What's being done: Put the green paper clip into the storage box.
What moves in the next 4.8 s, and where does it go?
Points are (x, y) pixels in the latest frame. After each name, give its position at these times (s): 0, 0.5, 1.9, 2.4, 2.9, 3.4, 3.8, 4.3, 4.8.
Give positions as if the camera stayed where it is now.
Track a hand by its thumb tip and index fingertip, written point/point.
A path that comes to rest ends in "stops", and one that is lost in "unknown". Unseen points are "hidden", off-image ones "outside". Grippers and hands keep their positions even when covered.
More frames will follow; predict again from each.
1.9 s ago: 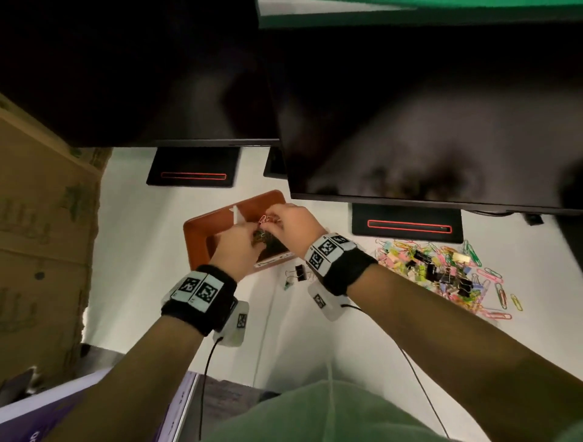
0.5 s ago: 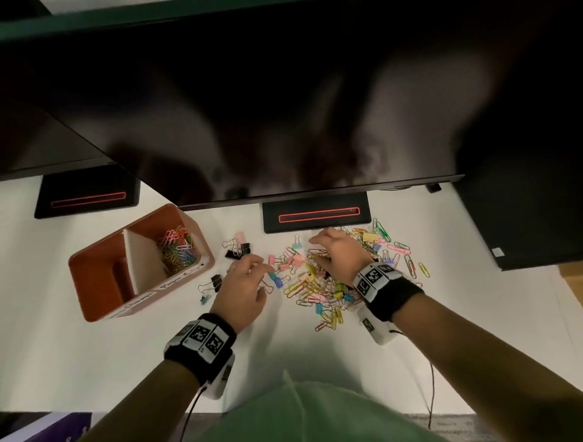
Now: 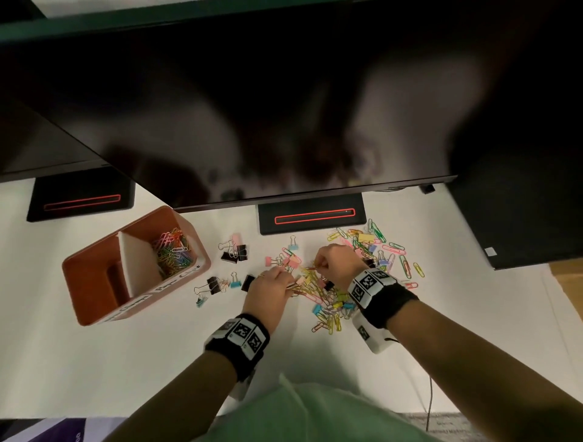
left hand: (289, 291)/(292, 282) (274, 289)/(279, 286) (139, 267)/(138, 248) (259, 296)/(262, 282) (277, 289)/(279, 286) (286, 297)/(289, 293) (297, 291)/(296, 288) (279, 287)/(287, 271) (268, 274)/(280, 254)
right hand: (321, 266)/(316, 263) (301, 276)/(301, 258) (145, 243)/(150, 229) (304, 250)/(301, 242) (296, 250)/(290, 246) (322, 251)/(315, 250) (313, 268)/(308, 264) stops

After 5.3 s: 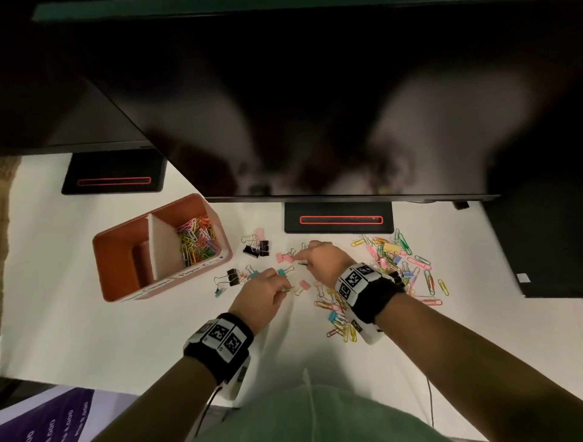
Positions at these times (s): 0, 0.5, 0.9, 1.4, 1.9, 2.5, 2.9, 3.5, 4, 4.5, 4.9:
yellow binder clip: (392, 247) (392, 247) (392, 247) (392, 247) (392, 247) (392, 247) (392, 247) (392, 247) (392, 247) (386, 271) (385, 273)
left hand: (283, 291)/(289, 288) (313, 308)/(320, 298) (322, 302)/(323, 295) (310, 303)/(309, 298) (303, 305)/(302, 303) (289, 310)/(286, 309) (177, 257)/(174, 252) (226, 261)/(231, 240) (380, 273)/(382, 247) (365, 292)/(364, 281) (363, 276)/(360, 251)
right hand: (310, 264)/(290, 257) (318, 267)/(314, 268) (337, 274)/(331, 267) (353, 303)/(346, 289) (345, 302)/(338, 290) (333, 306)/(328, 301) (248, 253)/(245, 250) (275, 248)/(272, 240) (407, 247)/(400, 233) (391, 279)/(379, 265) (373, 259)/(372, 238)

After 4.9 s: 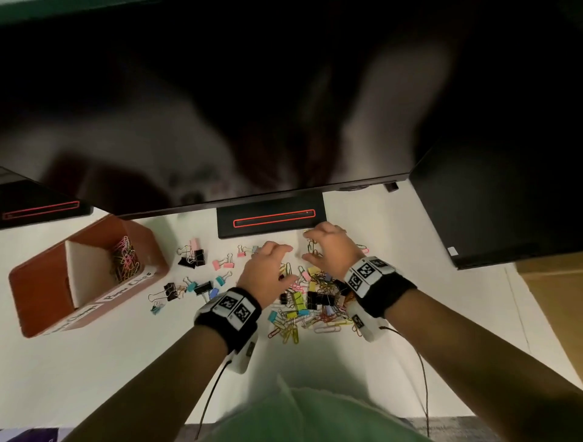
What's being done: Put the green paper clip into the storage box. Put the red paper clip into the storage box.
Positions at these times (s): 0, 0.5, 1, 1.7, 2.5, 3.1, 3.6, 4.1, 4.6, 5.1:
green paper clip: hidden hidden hidden (333, 263) (324, 262) (326, 261) (277, 240) (94, 257) hidden hidden
left hand: (296, 272)/(292, 247) (287, 279)/(291, 264) (285, 280)/(292, 265) (284, 275)/(297, 254) (295, 268)/(301, 256) (288, 266)/(289, 265) (231, 258)/(233, 257) (96, 267)/(99, 258) (188, 271)/(194, 257) (272, 287)/(275, 279)
right hand: (304, 253)/(305, 232) (313, 262)/(304, 253) (319, 261)/(319, 256) (341, 268)/(335, 245) (337, 263)/(332, 259) (338, 260)/(334, 258) (286, 244)/(285, 242) (85, 245)/(90, 236) (241, 229)/(235, 229) (318, 282)/(314, 268)

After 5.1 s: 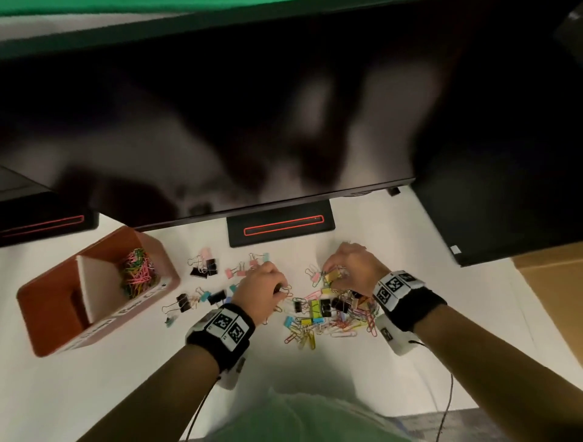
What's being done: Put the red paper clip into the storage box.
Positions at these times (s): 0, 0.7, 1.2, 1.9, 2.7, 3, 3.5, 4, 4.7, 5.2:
red paper clip: hidden hidden hidden (331, 275) (318, 262) (312, 265) (305, 268) (299, 260) hidden hidden
yellow binder clip: (332, 275) (366, 244) stops
black binder clip: (277, 288) (261, 276) (254, 270) stops
left hand: (286, 292)/(288, 284) (275, 279)/(273, 264) (289, 292)/(293, 282) (288, 297)/(291, 291) (281, 289)/(286, 284) (278, 289)/(283, 284) (279, 286)/(280, 286) (271, 295)/(272, 293) (118, 274)/(117, 269) (252, 293)/(256, 283)
right hand: (332, 285)/(325, 272) (362, 247)/(362, 234) (335, 284)/(323, 267) (330, 277)/(327, 275) (318, 272)/(316, 268) (311, 272)/(309, 269) (303, 279)/(297, 271) (295, 272)/(289, 261) (109, 275)/(114, 255) (309, 262)/(308, 253)

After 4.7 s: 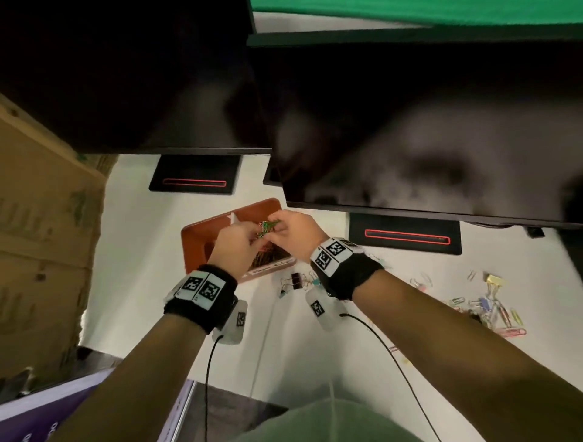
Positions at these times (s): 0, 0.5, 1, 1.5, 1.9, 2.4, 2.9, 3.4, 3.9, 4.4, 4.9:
left hand: (268, 238)/(264, 233) (381, 292)/(382, 283) (400, 281)/(399, 283) (395, 317)/(399, 308) (390, 307)/(388, 309) (378, 307)/(379, 297) (382, 295)/(380, 296) (393, 303)/(395, 301) (407, 318)/(407, 317) (403, 314)/(400, 313) (418, 311)/(413, 302)
right hand: (265, 236)/(267, 221) (433, 280)/(431, 271) (429, 277)/(423, 274) (450, 319)/(446, 317) (451, 313)/(438, 306) (439, 300)/(425, 289) (438, 302)/(430, 299) (457, 296)/(447, 285) (435, 308)/(430, 307) (435, 307)/(426, 304) (481, 278)/(472, 268)

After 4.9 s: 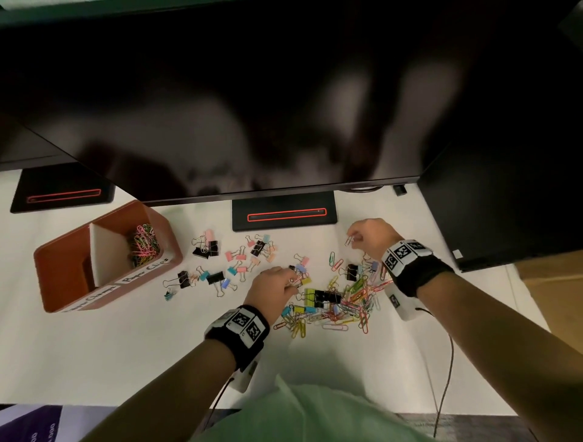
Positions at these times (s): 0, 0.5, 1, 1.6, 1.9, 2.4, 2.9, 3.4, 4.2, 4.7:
left hand: (298, 285)/(296, 277) (291, 281)/(292, 278) (277, 282)/(279, 279) (124, 245)/(127, 243) (125, 249)/(127, 235) (217, 282)/(227, 273) (290, 279)/(282, 269) (280, 281)/(284, 281) (301, 305)/(306, 302) (284, 325)/(280, 318)
right hand: (353, 242)/(349, 233) (346, 247)/(338, 250) (329, 254)/(327, 256) (159, 232)/(156, 236) (117, 234)/(119, 224) (320, 238)/(312, 230) (325, 264)/(325, 253) (337, 275)/(331, 271) (334, 269)/(326, 261) (334, 266)/(328, 264)

